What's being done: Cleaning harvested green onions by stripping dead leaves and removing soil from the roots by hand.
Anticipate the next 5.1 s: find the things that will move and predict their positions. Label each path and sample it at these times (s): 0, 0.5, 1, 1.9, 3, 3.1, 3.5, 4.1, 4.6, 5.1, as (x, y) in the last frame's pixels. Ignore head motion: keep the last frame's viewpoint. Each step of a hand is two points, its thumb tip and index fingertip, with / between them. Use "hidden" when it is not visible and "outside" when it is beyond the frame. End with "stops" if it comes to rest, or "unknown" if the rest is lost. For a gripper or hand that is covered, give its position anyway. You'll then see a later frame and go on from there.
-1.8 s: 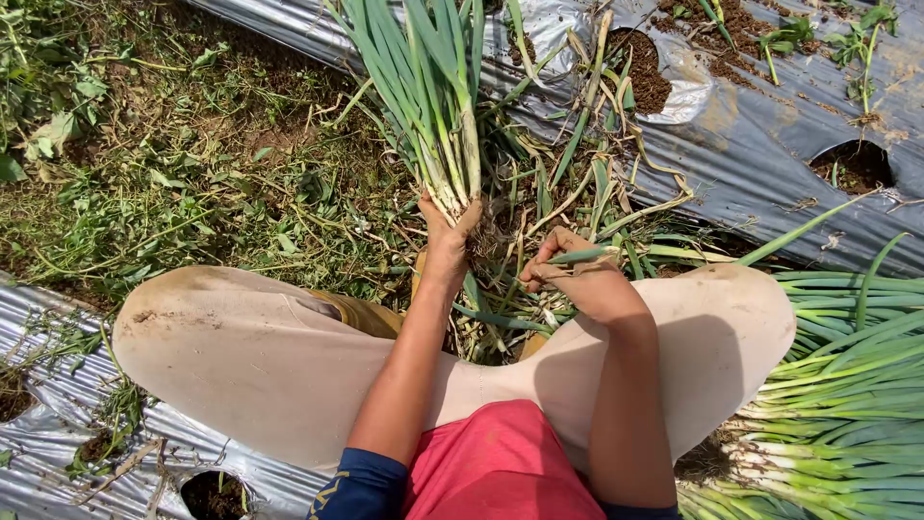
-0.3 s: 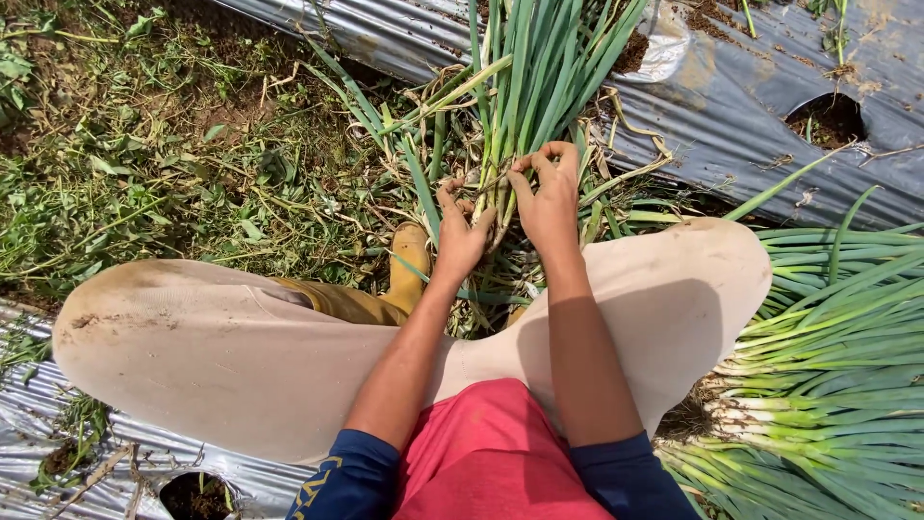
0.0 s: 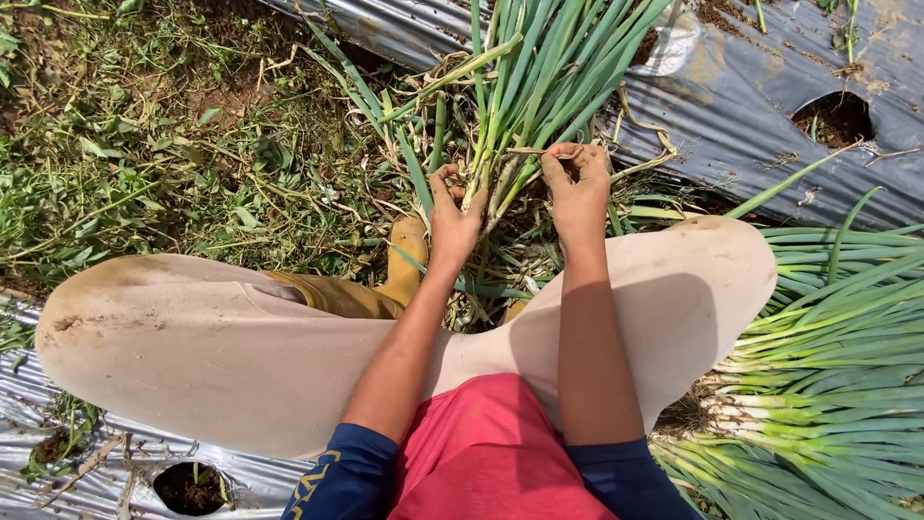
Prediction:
bunch of green onions: (523, 101) (532, 116) (535, 114) (538, 120) (514, 115) (501, 114) (490, 110) (498, 116) stops
thin dry onion leaf: (534, 150) (611, 90) (675, 76) (664, 70) hidden hidden hidden hidden hidden hidden
left hand: (483, 192)/(452, 168) (515, 196)/(496, 188) (505, 203)/(485, 192) (491, 200)/(471, 187) (483, 186)/(476, 182) (474, 179)/(469, 176) (468, 173)/(463, 169) (471, 172)/(469, 168) (482, 171)/(466, 165) (482, 174)/(466, 169)
right hand: (548, 155)/(548, 156) (617, 102)/(621, 105) (680, 76)/(677, 77) (659, 102)/(665, 72) (527, 160)/(528, 157) (511, 178)/(513, 176) (516, 278)/(522, 276) (502, 213)/(503, 195) (514, 183)/(524, 185) (527, 172)/(537, 178)

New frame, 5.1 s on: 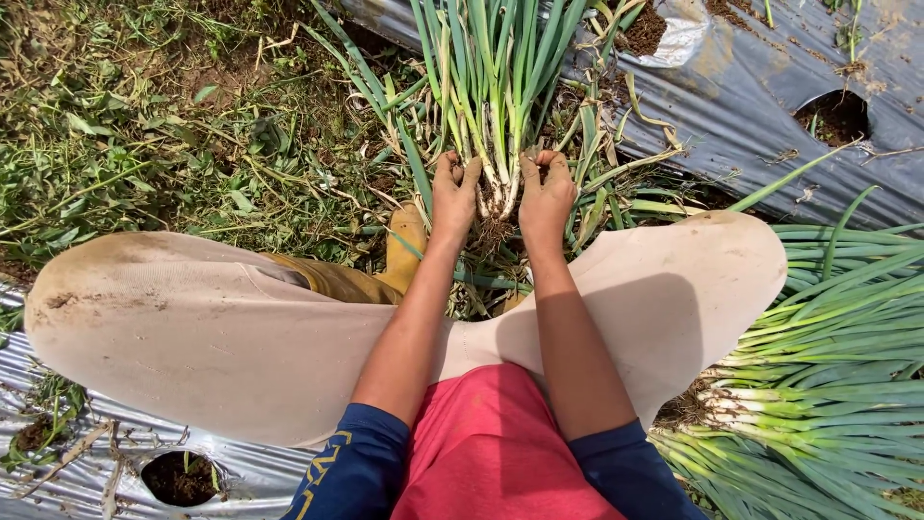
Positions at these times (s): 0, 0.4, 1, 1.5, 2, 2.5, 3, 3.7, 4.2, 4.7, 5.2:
bunch of green onions: (488, 104) (488, 110) (494, 108) (503, 110) (489, 110) (486, 111) (491, 111) (492, 107) (495, 109) (507, 111) (520, 111)
left hand: (476, 159)/(458, 154) (476, 171)/(463, 165) (491, 183)/(491, 174) (500, 192)/(500, 185) (478, 165)/(480, 161) (476, 163)/(481, 162) (481, 167)/(485, 159) (478, 161)/(486, 156) (466, 159)/(480, 158) (479, 167)/(474, 160) (496, 179)/(499, 180)
right hand: (522, 158)/(531, 165) (562, 146)/(568, 150) (501, 168)/(503, 151) (502, 157)/(510, 159) (520, 158)/(516, 167) (508, 176)/(510, 168) (494, 177)/(496, 173) (503, 170)/(509, 141) (531, 147)/(526, 157) (519, 152)/(518, 137) (508, 165)/(514, 146)

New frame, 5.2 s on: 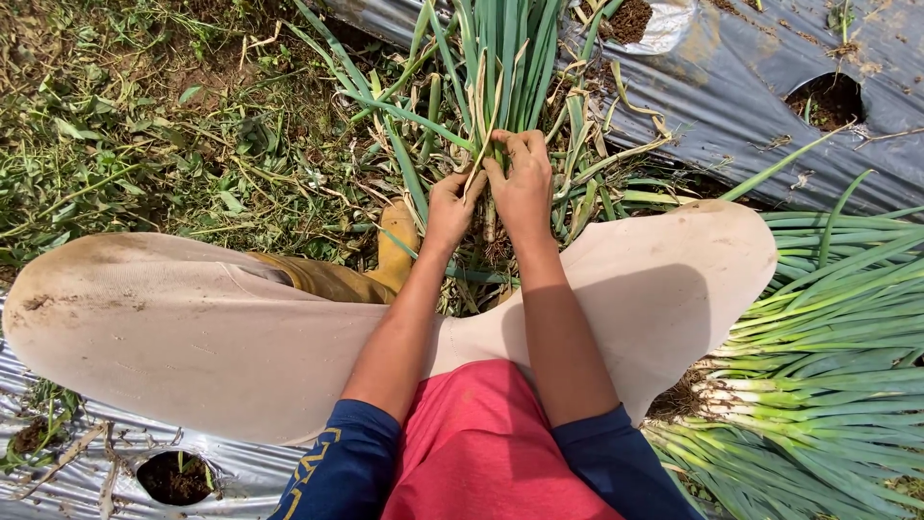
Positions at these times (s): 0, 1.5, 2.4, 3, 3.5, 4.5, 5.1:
bunch of green onions: (502, 107) (490, 115) (494, 111) (509, 108) (513, 113) stops
left hand: (481, 176)/(485, 177) (475, 143)/(482, 159) (479, 151)/(483, 154) (483, 159)/(500, 166) (443, 157)/(468, 163) (503, 211)/(504, 213) (509, 219)/(490, 219)
right hand: (492, 161)/(498, 142) (481, 167)/(485, 157) (488, 170)/(490, 149) (486, 159)/(489, 125) (519, 152)/(523, 142) (524, 149)/(528, 143) (526, 147)/(528, 141)

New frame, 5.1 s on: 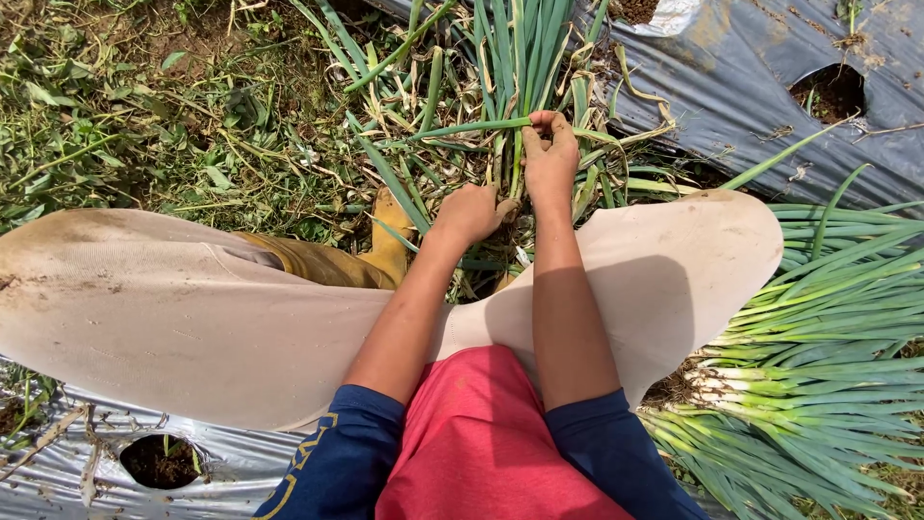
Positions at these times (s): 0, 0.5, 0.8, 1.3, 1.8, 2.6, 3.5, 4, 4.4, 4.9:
bunch of green onions: (517, 95) (519, 96) (519, 95) (529, 102) (528, 102) (539, 102) (556, 106) (556, 111) (559, 99) (562, 103)
withered brown onion leaf: hidden hidden hidden hidden hidden (526, 143) (580, 77) (707, 47) hidden hidden
left hand: (508, 204)/(488, 204) (501, 239)/(486, 227) (482, 189)/(480, 184) (489, 157)/(501, 144) (485, 146)/(485, 147) (503, 157)/(499, 136) (517, 152)/(521, 135) (503, 157)/(510, 145) (512, 174)/(532, 151) (513, 180)/(523, 162)
right hand: (528, 129)/(530, 122) (531, 130)/(534, 123) (532, 131)/(539, 134) (512, 152)/(516, 151) (523, 148)/(518, 152) (562, 108)/(565, 103) (625, 23)/(624, 25) outside (584, 156)/(578, 146) (547, 131)/(556, 132)

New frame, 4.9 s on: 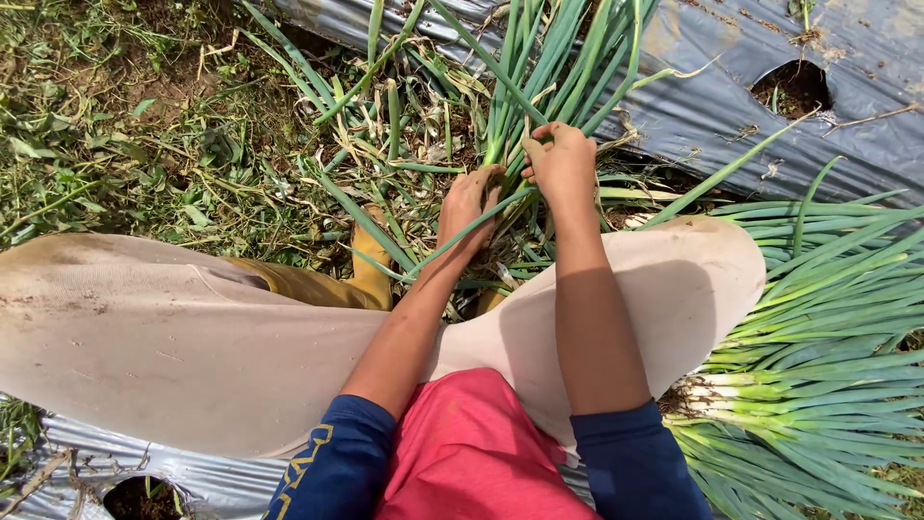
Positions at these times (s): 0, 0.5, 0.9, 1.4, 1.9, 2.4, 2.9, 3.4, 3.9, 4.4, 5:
bunch of green onions: (537, 113) (534, 110) (518, 105) (492, 99) (460, 95) (466, 101) (484, 90) (490, 84) (504, 83) (505, 81) (512, 82)
pale dry onion leaf: hidden (522, 119) (511, 113) (504, 102) (710, 58) hidden hidden hidden hidden hidden hidden
left hand: (494, 191)/(503, 173) (493, 177)/(473, 159) (481, 148)/(458, 141) (444, 133)/(444, 124) (423, 127)/(421, 113) (447, 135)/(439, 118) (487, 161)/(433, 133) (471, 173)/(431, 132) (509, 153)/(449, 121) (505, 165)/(447, 119) (511, 158)/(441, 108)
right hand: (525, 142)/(534, 141) (517, 137)/(523, 143) (499, 129)/(506, 139) (496, 125)/(493, 128) (696, 93)/(690, 89) (478, 161)/(485, 163) (569, 113)/(588, 100) (559, 105)/(562, 108) (521, 127)/(552, 109) (564, 104)/(590, 89) (619, 100)/(623, 100)

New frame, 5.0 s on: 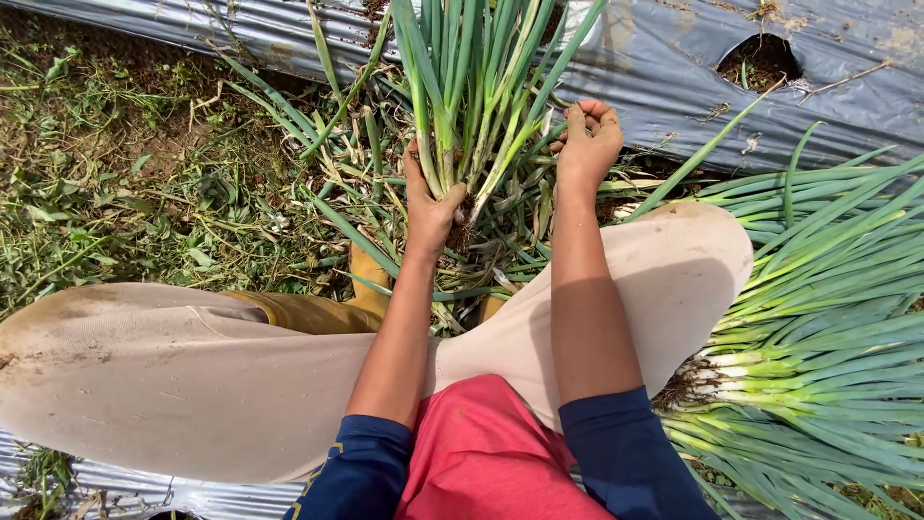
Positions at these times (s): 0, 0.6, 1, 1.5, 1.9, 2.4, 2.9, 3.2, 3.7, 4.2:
bunch of green onions: (468, 104) (434, 101) (479, 106) (450, 103) (473, 111) (465, 114) (443, 111) (441, 109) (448, 112) (460, 113)
left hand: (476, 175)/(407, 137) (437, 183)/(390, 127) (457, 198)/(430, 136) (432, 199)/(395, 138) (470, 199)/(423, 149) (457, 196)/(427, 165) (442, 177)/(417, 162) (441, 177)/(409, 165) (467, 174)/(412, 167) (469, 177)/(417, 166)
right hand: (578, 106)/(582, 106) (570, 106)/(581, 89) (533, 112)/(545, 95) (524, 101)/(531, 86) (637, 101)/(635, 109) (497, 137)/(511, 98) (492, 171)/(491, 164) (490, 150)/(492, 145) (527, 129)/(522, 134) (512, 124)/(518, 118)

